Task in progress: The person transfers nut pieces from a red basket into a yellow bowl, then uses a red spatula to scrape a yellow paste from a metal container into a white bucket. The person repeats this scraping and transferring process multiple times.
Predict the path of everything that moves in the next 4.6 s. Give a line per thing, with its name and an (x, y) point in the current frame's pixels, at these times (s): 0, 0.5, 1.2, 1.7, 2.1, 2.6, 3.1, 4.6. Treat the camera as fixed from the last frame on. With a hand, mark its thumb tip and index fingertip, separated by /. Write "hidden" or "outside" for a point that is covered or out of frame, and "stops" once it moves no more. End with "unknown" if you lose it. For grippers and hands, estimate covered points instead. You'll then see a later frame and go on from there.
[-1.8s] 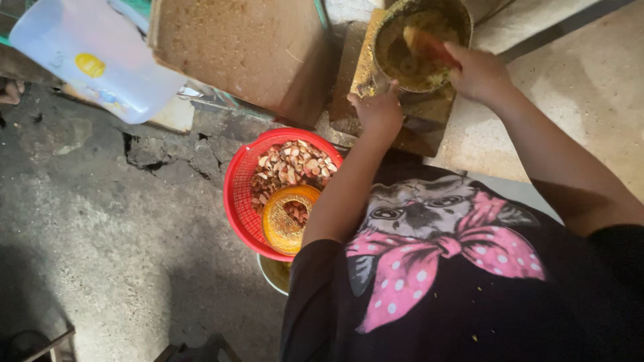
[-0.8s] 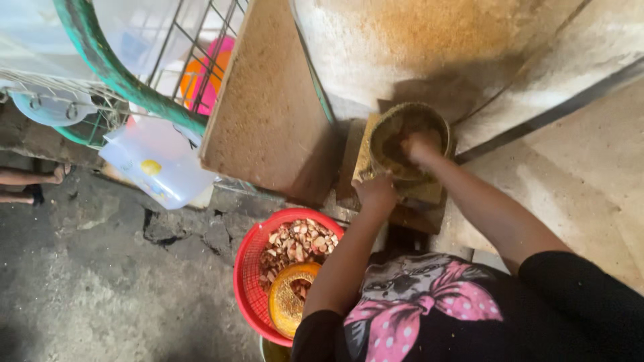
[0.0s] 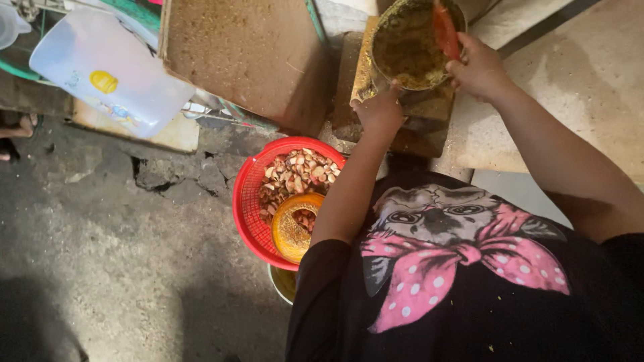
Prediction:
red plastic spatula: (448, 38) (423, 41) (419, 47) (428, 63) (410, 65) (435, 36) (427, 29) (445, 18)
left hand: (393, 104)/(393, 80) (391, 105)/(391, 80) (393, 103)/(394, 79) (391, 102)/(392, 79) (388, 101)/(396, 76) (390, 102)/(396, 72) (390, 102)/(399, 75) (405, 89)/(408, 59)
right hand: (449, 64)/(454, 36) (417, 44)/(416, 50) (427, 60)/(422, 48) (450, 74)/(455, 73) (414, 74)/(423, 80) (446, 64)/(440, 55) (438, 63)/(436, 28) (462, 23)/(466, 23)

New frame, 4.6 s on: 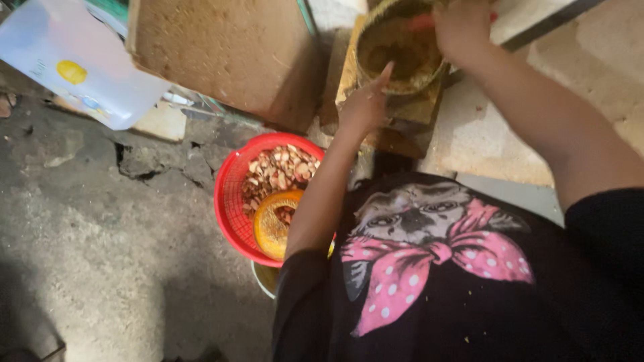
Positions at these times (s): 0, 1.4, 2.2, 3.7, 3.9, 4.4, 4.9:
red plastic spatula: (428, 22) (425, 66) (421, 74) (427, 30) (418, 25) (382, 55) (430, 39)
left hand: (387, 93)/(389, 63) (378, 110)/(377, 77) (376, 107)/(380, 78) (377, 107)/(378, 75) (377, 104)/(376, 73) (378, 106)/(375, 71) (375, 108)/(378, 77)
right hand: (444, 28)/(448, 28) (444, 57)/(445, 58) (427, 74)/(430, 76) (434, 53)/(441, 49) (420, 40)/(432, 41) (382, 63)/(390, 58) (437, 71)/(441, 40)

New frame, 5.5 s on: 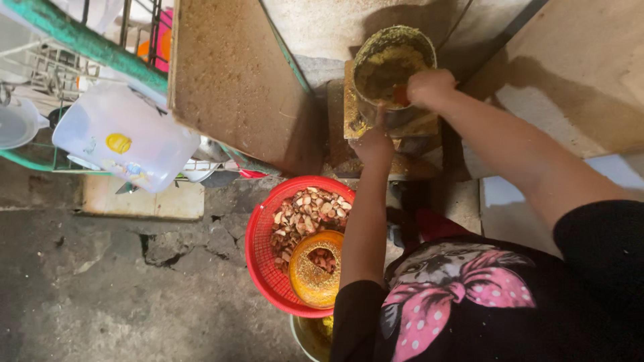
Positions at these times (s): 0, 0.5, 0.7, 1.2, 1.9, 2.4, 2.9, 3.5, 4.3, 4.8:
red plastic spatula: (401, 95) (383, 90) (385, 93) (411, 56) (408, 70) (398, 100) (407, 78) (404, 73) (411, 106) (428, 127)
left hand: (384, 135)/(379, 103) (382, 136)/(378, 104) (382, 140)/(377, 106) (384, 137)/(377, 104) (380, 140)/(376, 107) (380, 140)/(378, 108) (379, 140)/(374, 105) (378, 138)/(373, 106) (312, 303)/(301, 287) (298, 317)/(283, 309)
right hand: (420, 96)/(420, 96) (383, 91)/(397, 95) (393, 94)/(400, 97) (428, 70)/(425, 67) (432, 83)/(431, 79) (415, 108)/(411, 107) (414, 98)/(410, 94) (436, 102)/(415, 76) (439, 115)/(423, 99) (455, 129)/(439, 110)

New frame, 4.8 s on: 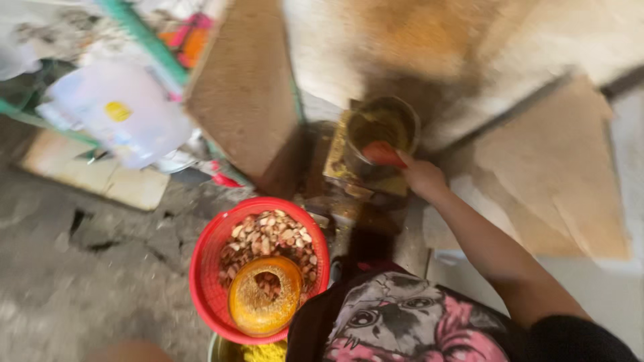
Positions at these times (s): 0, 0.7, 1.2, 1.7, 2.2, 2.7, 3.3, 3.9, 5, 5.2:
red plastic spatula: (388, 157) (382, 132) (382, 112) (365, 113) (391, 93) (379, 136) (378, 114) (371, 124) (395, 136) (386, 140)
left hand: (232, 254)/(220, 240) (230, 204)/(215, 199) (361, 158)/(353, 131) (366, 174)/(360, 136) (368, 174)/(362, 134) (373, 165)/(364, 136) (374, 172)/(366, 142) stops
right hand: (410, 164)/(400, 145) (397, 155)/(395, 132) (380, 127)/(384, 120) (366, 125)/(363, 121) (404, 104)/(394, 92) (390, 143)/(390, 143) (380, 124)/(384, 128) (373, 130)/(374, 126) (406, 139)/(407, 141) (392, 149)/(396, 153)

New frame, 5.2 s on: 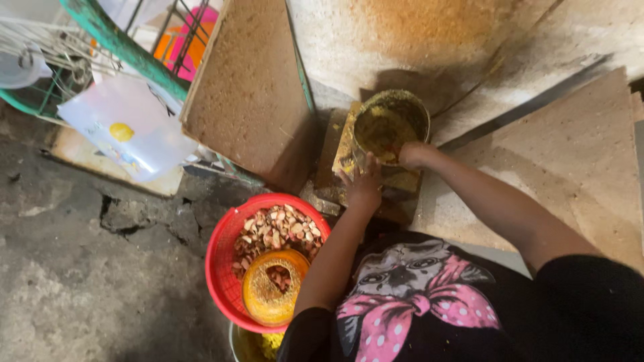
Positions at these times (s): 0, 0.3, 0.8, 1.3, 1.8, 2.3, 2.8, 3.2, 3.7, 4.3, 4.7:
red plastic spatula: (396, 150) (380, 159) (401, 122) (363, 146) (406, 133) (397, 166) (321, 274) (271, 287) (415, 154) (388, 117) (380, 122)
left hand: (377, 190)/(377, 159) (375, 188)/(375, 160) (381, 195)/(380, 159) (373, 210)/(371, 165) (375, 201)/(371, 169) (285, 282)/(274, 270) (268, 332)/(256, 320) (272, 324)/(274, 309) (324, 249)/(316, 227) (376, 188)/(373, 164) (376, 187)/(371, 159)
right hand: (402, 161)/(406, 164) (392, 157)/(387, 159) (410, 130)/(410, 132) (375, 152)/(377, 150) (424, 147)/(418, 132) (412, 195)/(408, 175) (332, 283)/(336, 278) (289, 295)/(290, 292) (411, 174)/(417, 163) (396, 121)/(399, 124) (393, 130)/(393, 129)

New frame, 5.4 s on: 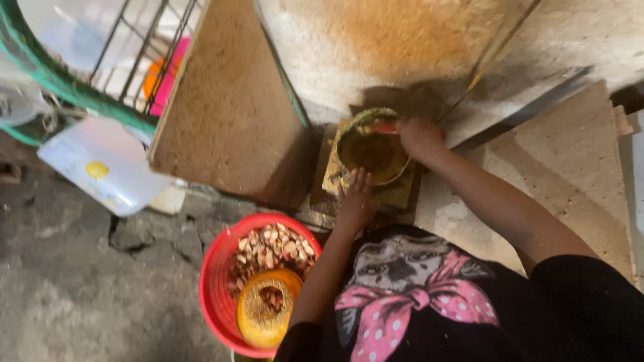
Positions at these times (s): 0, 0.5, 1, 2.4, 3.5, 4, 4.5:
red plastic spatula: (388, 129) (385, 148) (382, 166) (505, 187) hidden hidden hidden
left hand: (373, 201)/(367, 175) (374, 205)/(366, 174) (372, 204)/(365, 171) (325, 204)/(350, 196) (392, 190)/(343, 148) (389, 188)/(338, 152) (390, 193)/(334, 153)
right hand: (396, 131)/(399, 134) (398, 162)/(400, 160) (385, 170)/(389, 170) (499, 209)/(498, 203) (368, 153)/(363, 155) (377, 150)/(371, 150) (377, 163)/(378, 167)

